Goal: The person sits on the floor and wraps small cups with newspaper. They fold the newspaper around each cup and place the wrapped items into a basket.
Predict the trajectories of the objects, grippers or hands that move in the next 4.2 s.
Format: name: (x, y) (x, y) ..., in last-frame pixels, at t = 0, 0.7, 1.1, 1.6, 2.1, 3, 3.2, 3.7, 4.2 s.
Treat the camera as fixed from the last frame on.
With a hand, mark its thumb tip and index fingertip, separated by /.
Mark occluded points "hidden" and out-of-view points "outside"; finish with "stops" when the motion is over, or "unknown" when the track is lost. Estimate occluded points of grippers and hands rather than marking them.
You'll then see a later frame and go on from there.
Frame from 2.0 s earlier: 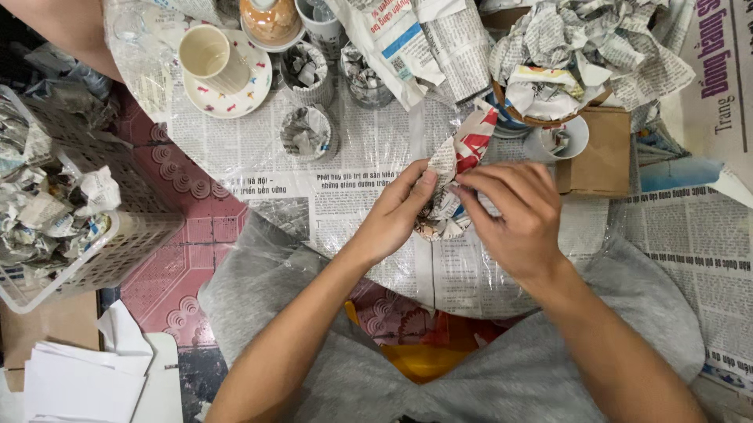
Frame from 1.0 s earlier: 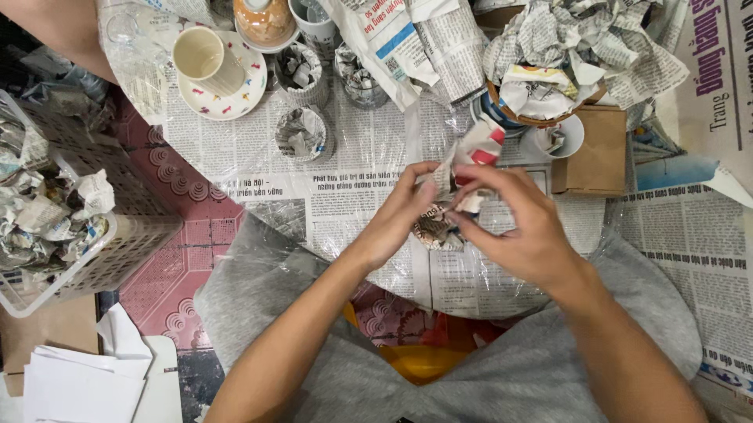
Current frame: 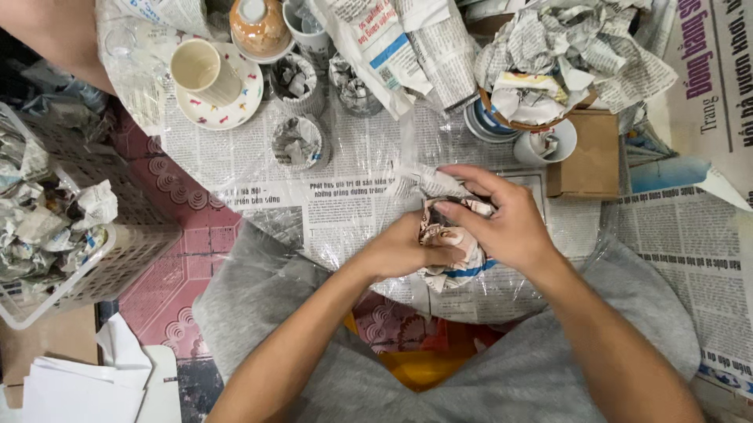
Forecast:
newspaper sheet with red lettering and blue stripe: (453, 235) (457, 210) (460, 211) (470, 201) (465, 201) (441, 201) (435, 205) (443, 220) (435, 214)
left hand: (459, 255)/(461, 223) (432, 206)/(424, 183) (423, 199)/(430, 181) (419, 213)/(423, 151) (382, 157)/(393, 147) (393, 161)/(417, 166) (399, 164)/(420, 169) (415, 187)/(423, 189) (413, 182)/(420, 193)
right hand: (441, 207)/(442, 166) (471, 177)/(466, 168) (457, 198)/(452, 179) (460, 192)/(457, 177) (461, 190)/(458, 172) (446, 212)/(507, 150) (424, 242)/(465, 179) (494, 154)/(485, 154) (464, 174)/(478, 151)

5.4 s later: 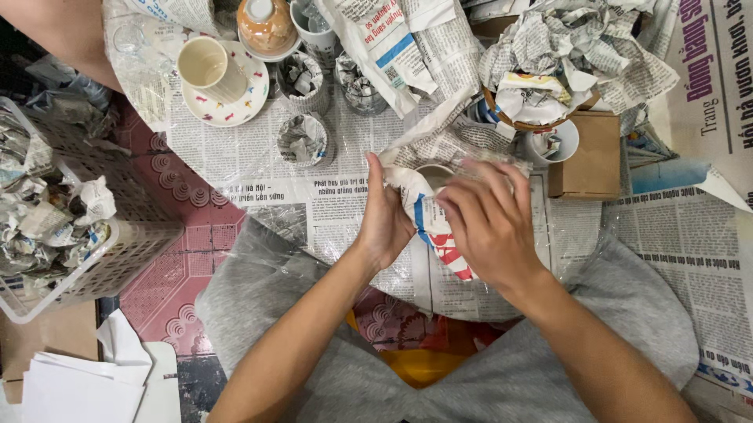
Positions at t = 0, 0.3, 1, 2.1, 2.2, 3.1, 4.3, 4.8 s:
newspaper sheet with red lettering and blue stripe: (435, 200) (462, 186) (420, 233) (417, 244) (417, 231) (401, 205) (392, 206) (404, 203)
small red bowl with cream interior: (433, 183) (439, 197) (450, 223) (498, 221) (498, 227) (513, 220) stops
left hand: (367, 154)/(429, 163) (366, 157)/(430, 176) (406, 200)/(418, 198) (367, 270)/(370, 242) (373, 256)/(369, 240) (377, 208)/(352, 197) (340, 218)/(349, 190) (420, 266)/(393, 206)
right hand: (441, 207)/(446, 198) (409, 274)/(401, 266) (462, 210)/(460, 195) (487, 223)/(502, 204) (463, 237)/(484, 217) (423, 236)/(439, 202) (415, 237)/(409, 198) (413, 264)/(400, 213)

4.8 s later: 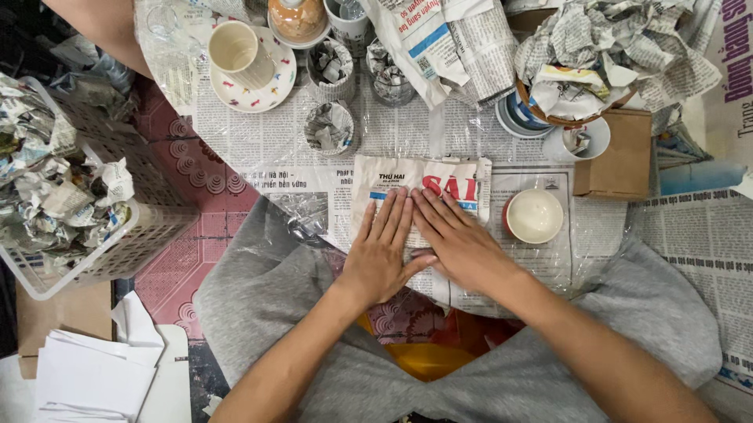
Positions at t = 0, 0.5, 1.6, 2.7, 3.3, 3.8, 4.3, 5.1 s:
newspaper sheet with red lettering and blue stripe: (420, 196) (416, 202) (441, 235) (455, 226) (437, 212) (450, 219) (453, 233) (527, 216)
left hand: (434, 261)/(409, 199) (436, 257)/(419, 203) (428, 209)/(424, 189) (456, 246)/(456, 228) (437, 212)/(463, 193) (449, 203)/(466, 198) (447, 206)/(453, 205) (496, 254)/(519, 227)
right hand: (426, 258)/(416, 206) (451, 240)/(436, 219) (455, 227)/(447, 207) (464, 241)/(460, 215) (444, 239)/(438, 216) (463, 243)/(466, 217) (470, 250)/(465, 201) (532, 215)/(533, 205)

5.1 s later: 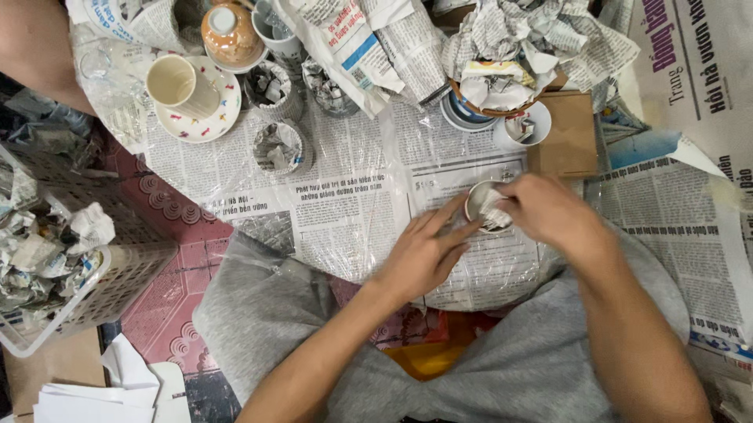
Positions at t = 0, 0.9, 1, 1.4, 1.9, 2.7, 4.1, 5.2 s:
newspaper sheet with red lettering and blue stripe: (492, 208) (508, 197) (537, 170) (549, 119) (545, 116) (541, 125) stops
small red bowl with cream interior: (489, 207) (508, 197) (536, 170) (549, 121) (546, 121) (541, 130) stops
newspaper sheet with blue headline: (281, 148) (281, 148) (281, 148) (281, 148) (281, 148) (281, 148) (417, 232) (410, 225)
left hand: (463, 250)/(481, 221) (468, 251)/(490, 215) (470, 252)/(490, 212) (470, 259)/(490, 221) (463, 258)/(480, 229) (419, 219)/(426, 203) (427, 262)/(427, 195) (410, 254)/(411, 188)
right hand: (495, 206)/(495, 197) (520, 194)/(527, 183) (547, 173)/(555, 166) (574, 117)/(586, 114) (570, 101)/(576, 122) (576, 122)/(604, 103) (417, 230)/(416, 216) (434, 245)/(425, 232)

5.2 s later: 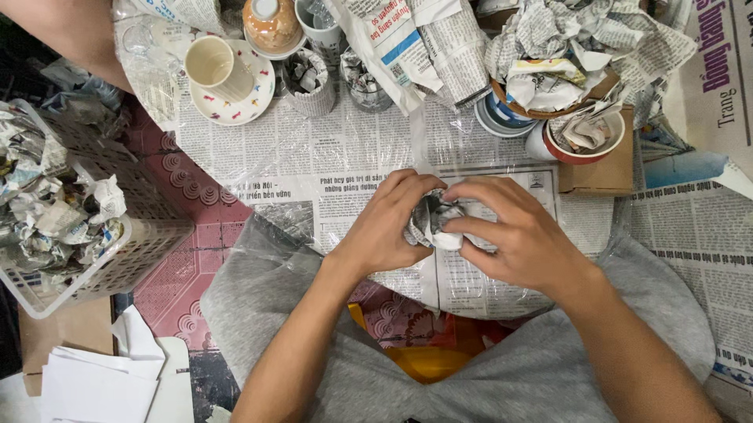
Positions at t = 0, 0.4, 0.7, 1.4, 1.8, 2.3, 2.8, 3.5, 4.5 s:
newspaper sheet with blue headline: (437, 221) (440, 218) (441, 212) (427, 209) (447, 234) (450, 240) (460, 255) (454, 235) (436, 189)
white cup with blue stripes: hidden hidden hidden hidden hidden hidden (462, 243) hidden (433, 215)
left hand: (431, 250)/(440, 184) (437, 248)/(443, 181) (438, 241)/(439, 173) (443, 227)/(425, 155) (433, 240)/(443, 177) (418, 242)/(445, 178) (447, 268)/(460, 194) (443, 264)/(450, 192) (425, 269)/(439, 207)
right hand: (459, 244)/(450, 230) (448, 239)/(447, 215) (452, 244)/(454, 221) (417, 276)/(436, 264) (477, 229)/(471, 212) (457, 225)/(448, 213) (450, 207)/(443, 196) (469, 265)/(467, 255) (459, 271)/(462, 264)

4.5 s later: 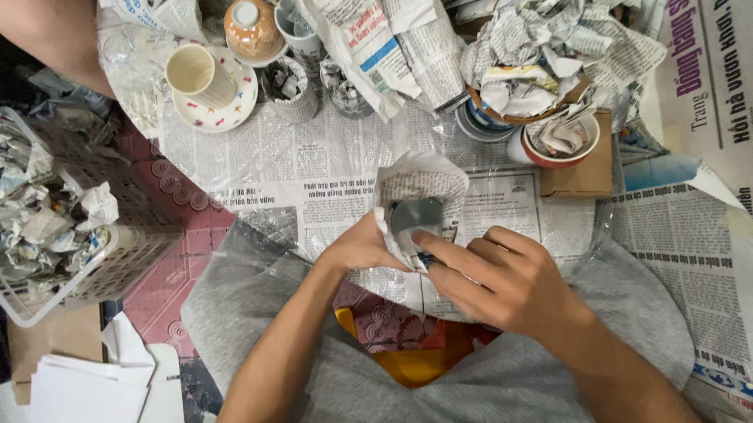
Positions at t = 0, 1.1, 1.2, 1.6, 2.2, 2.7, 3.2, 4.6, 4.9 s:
newspaper sheet with blue headline: (418, 194) (411, 193) (409, 184) (399, 189) (379, 168) (349, 165) (344, 151) (372, 193) (400, 231)
white cup with blue stripes: (416, 220) (426, 193) (437, 195) (438, 205) (430, 197) (432, 191) (432, 196) hidden hidden
left hand: (411, 273)/(425, 212) (389, 192)/(396, 178) (384, 190)/(391, 181) (378, 194)/(390, 191) (348, 177)/(364, 175) (304, 167)/(311, 156) (334, 197)/(298, 134) (368, 225)/(343, 136) (346, 274)/(353, 153)
right hand: (440, 275)/(442, 267) (459, 195)/(434, 186) (469, 192)/(439, 184) (433, 207)/(435, 187) (416, 207)/(451, 152) (414, 211)/(425, 198) (410, 220)/(438, 204) (426, 193)/(429, 173) (448, 217)/(442, 166)

